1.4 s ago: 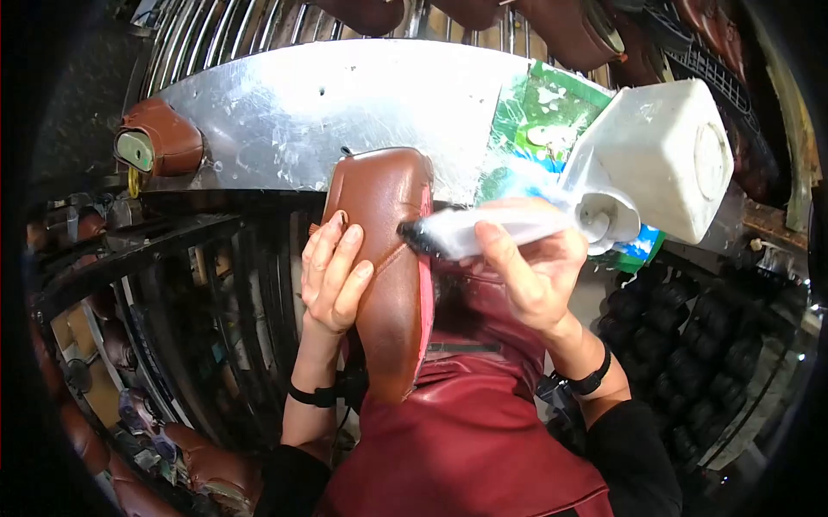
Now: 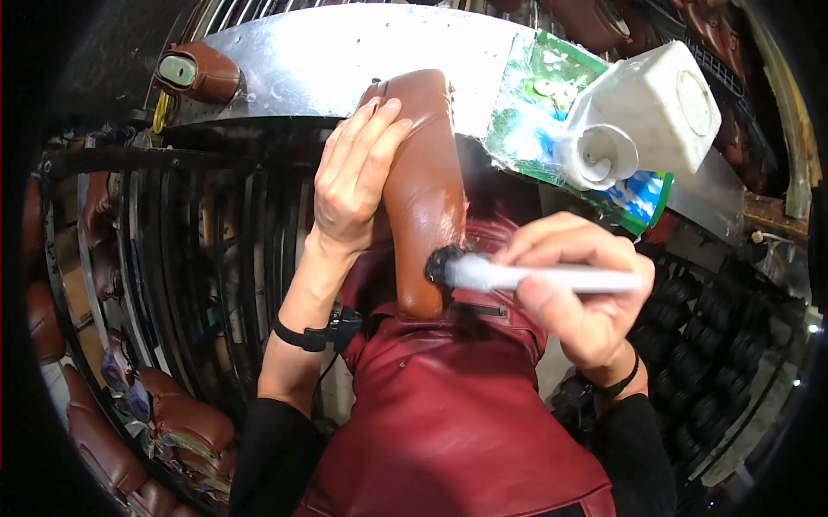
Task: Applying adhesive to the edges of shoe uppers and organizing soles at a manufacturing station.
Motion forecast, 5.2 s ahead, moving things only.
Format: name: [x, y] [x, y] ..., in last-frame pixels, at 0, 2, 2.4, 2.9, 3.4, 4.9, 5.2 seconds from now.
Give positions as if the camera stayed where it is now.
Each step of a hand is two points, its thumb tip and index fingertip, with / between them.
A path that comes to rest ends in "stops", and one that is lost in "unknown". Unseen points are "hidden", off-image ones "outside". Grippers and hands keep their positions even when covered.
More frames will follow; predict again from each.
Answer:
white glue brush with black bristles: [524, 275] [581, 221] [533, 322] [586, 304] [525, 149] [610, 187] [616, 182]
brown leather shoe upper on last: [420, 191] [437, 195] [422, 170] [414, 169] [396, 143] outside outside
brown leather shoe upper on last: [189, 417] [189, 417] [189, 417] [189, 417] [189, 417] [200, 414] [283, 228]
left hand: [394, 156]/[401, 122] [389, 223]/[406, 155] [378, 158]/[395, 122] [350, 141]/[404, 124] [342, 114]/[364, 91] [231, 393]/[219, 370] [273, 337]/[261, 295]
right hand: [523, 285]/[525, 259] [596, 223]/[581, 212] [522, 334]/[526, 313] [577, 347]/[586, 292] [545, 133]/[535, 140] [624, 184]/[620, 176] [608, 172]/[609, 171]

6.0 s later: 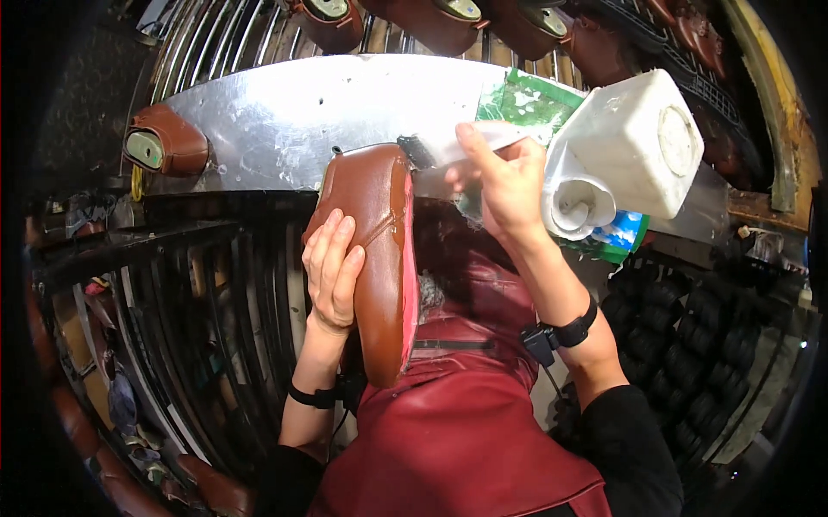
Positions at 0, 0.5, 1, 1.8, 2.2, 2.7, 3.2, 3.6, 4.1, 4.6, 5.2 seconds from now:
white glue brush with black bristles: [459, 145] [453, 416] [523, 307] [558, 177] [617, 228] [579, 213] [496, 352] [504, 380] [569, 355] [529, 213] [563, 187]
brown leather shoe upper on last: [371, 252] [379, 264] [403, 260] [387, 111] [356, 151] [419, 272] [404, 263] [389, 248] [392, 242] [327, 121] [313, 6]
left hand: [362, 259]/[357, 245] [372, 249]/[362, 220] [391, 235]/[376, 183] [380, 182]/[376, 69] [337, 234]/[306, 152] [378, 321]/[372, 261] [350, 270]/[372, 220] [336, 234]/[360, 207] [340, 223]/[373, 189] [285, 97]/[281, 84] [288, 39]/[259, 57]
right hand: [463, 136]/[456, 143] [473, 415]/[456, 404] [538, 304]/[526, 293] [545, 208]/[547, 161] [621, 218]/[616, 211] [613, 203]/[589, 206] [496, 356]/[496, 347] [497, 391]/[502, 370] [567, 378]/[562, 337] [553, 207]/[532, 210] [597, 188]/[579, 177]

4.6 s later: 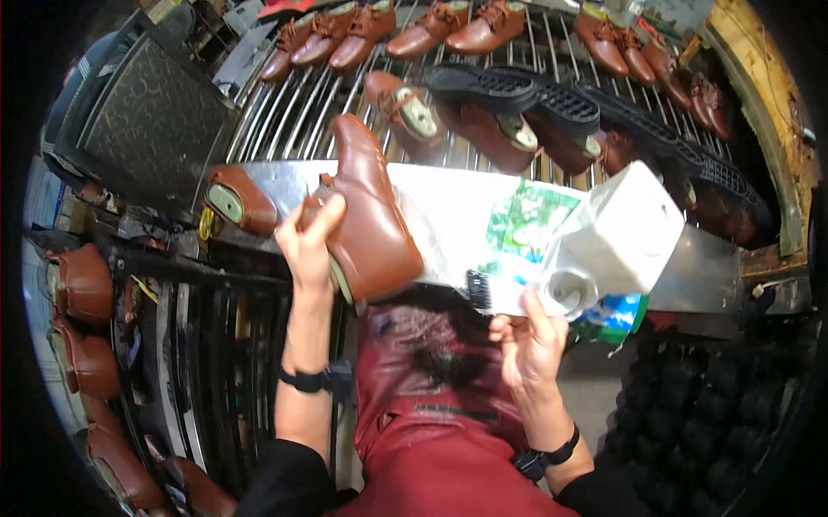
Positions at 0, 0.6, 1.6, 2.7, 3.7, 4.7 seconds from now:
white glue brush with black bristles: [514, 296] [551, 274] [577, 306] [461, 321] [488, 407] [574, 307]
brown leather shoe upper on last: [366, 217] [372, 110] stops
brown leather shoe upper on last: [201, 489] [201, 489] [279, 414] [394, 337] [415, 318] [417, 323]
left hand: [336, 196]/[334, 184] [339, 145]/[316, 154] [295, 334]/[302, 311] [387, 330]/[382, 327] [380, 290]/[390, 260] [385, 359]/[381, 306]
right hand: [533, 290]/[517, 293] [578, 272]/[566, 265] [577, 302]/[579, 297] [461, 317]/[458, 314] [478, 434]/[493, 398] [596, 298]/[579, 301]

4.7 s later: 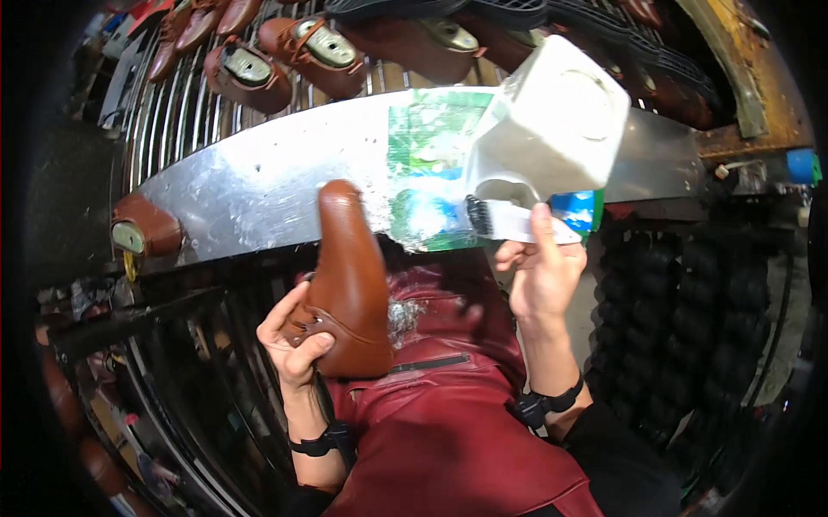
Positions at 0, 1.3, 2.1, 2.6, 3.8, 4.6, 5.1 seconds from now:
white glue brush with black bristles: [517, 222] [436, 365] [452, 244] [359, 160] [457, 243] [498, 224] [374, 229]
brown leather shoe upper on last: [347, 287] [313, 273] [313, 250] [258, 241] [214, 104] stops
brown leather shoe upper on last: outside outside hidden hidden outside [267, 362] [313, 294]
left hand: [325, 339]/[303, 281] [254, 260]/[283, 237] [342, 262]/[314, 229] [212, 247]/[239, 213] outside [285, 344]/[264, 293] [316, 306]/[305, 298]
right hand: [542, 207]/[523, 214] [447, 391]/[419, 349] [446, 258]/[421, 212] [361, 159]/[347, 167] [470, 226]/[463, 217] [526, 211]/[511, 215] [365, 225]/[363, 225]

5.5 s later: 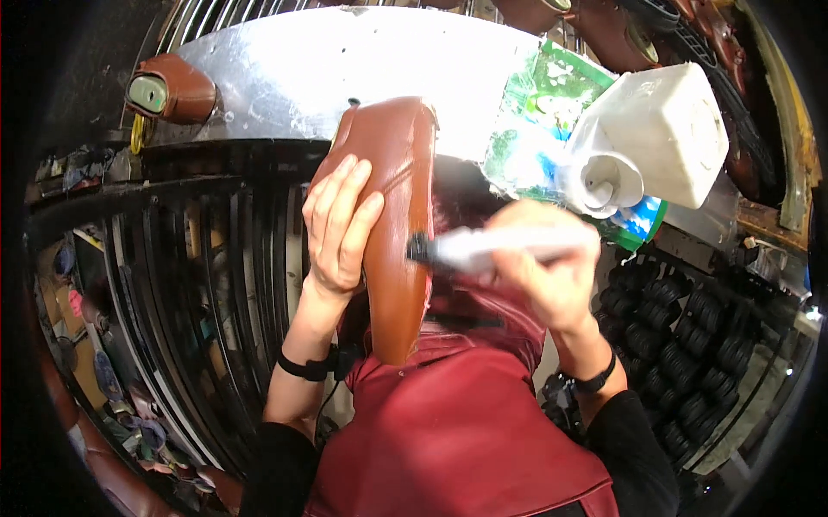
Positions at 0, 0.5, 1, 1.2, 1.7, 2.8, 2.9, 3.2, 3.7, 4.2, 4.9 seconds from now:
white glue brush with black bristles: [494, 246] [526, 301] [597, 317] [599, 182] [632, 216] [531, 338] [526, 336] [540, 375] [602, 191] [558, 186] [590, 155]
brown leather shoe upper on last: [388, 220] [401, 220] [418, 156] [407, 91] [389, 152] [403, 220] [402, 216] [394, 202] [405, 179] [277, 23] outside
left hand: [377, 216]/[375, 193] [396, 212]/[384, 165] [405, 161]/[398, 67] [411, 141]/[408, 32] [348, 210]/[333, 137] [357, 211]/[376, 178] [357, 208]/[375, 177] [339, 177]/[365, 164] [360, 159]/[396, 131] [244, 1]/outside [203, 374]/[205, 372]
right hand: [491, 251]/[486, 244] [536, 312]/[529, 288] [577, 344]/[602, 299] [572, 210]/[593, 149] [636, 208]/[630, 202] [515, 360]/[519, 343] [517, 346]/[522, 329] [525, 385]/[534, 364] [608, 197]/[590, 152] [588, 177]/[561, 176] [616, 166]/[595, 134]

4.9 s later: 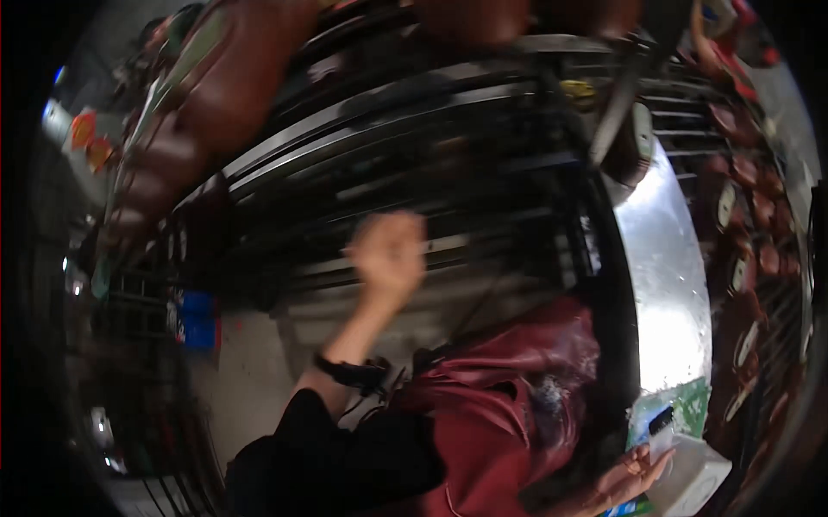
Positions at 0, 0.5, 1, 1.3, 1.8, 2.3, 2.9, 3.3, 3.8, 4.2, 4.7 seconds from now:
white glue brush with black bristles: [661, 439] [649, 455] [641, 471] [631, 435] [676, 375] [554, 462] [611, 483] [690, 440] [641, 475] [661, 455] [586, 466]
brown leather shoe upper on last: hidden [194, 225] [534, 303] [598, 361] [598, 360] [598, 367] [617, 382] [680, 342] [631, 346] [603, 395] [616, 375]
left hand: [413, 227]/[413, 227] [247, 277]/[248, 259] [497, 371]/[529, 350] [589, 352]/[604, 357] [592, 350]/[607, 352] [605, 352]/[620, 353] [628, 351]/[656, 352] [650, 344]/[703, 327] [614, 349]/[633, 306] [587, 392]/[617, 354] [627, 354]/[631, 348]
right hand: [663, 455]/[673, 435] [658, 467]/[658, 458] [647, 475]/[646, 470] [643, 443]/[637, 434] [686, 368]/[681, 366] [547, 467]/[558, 458] [597, 482]/[619, 474] [678, 444]/[696, 429] [647, 470]/[646, 466] [672, 466]/[667, 458] [583, 463]/[592, 459]

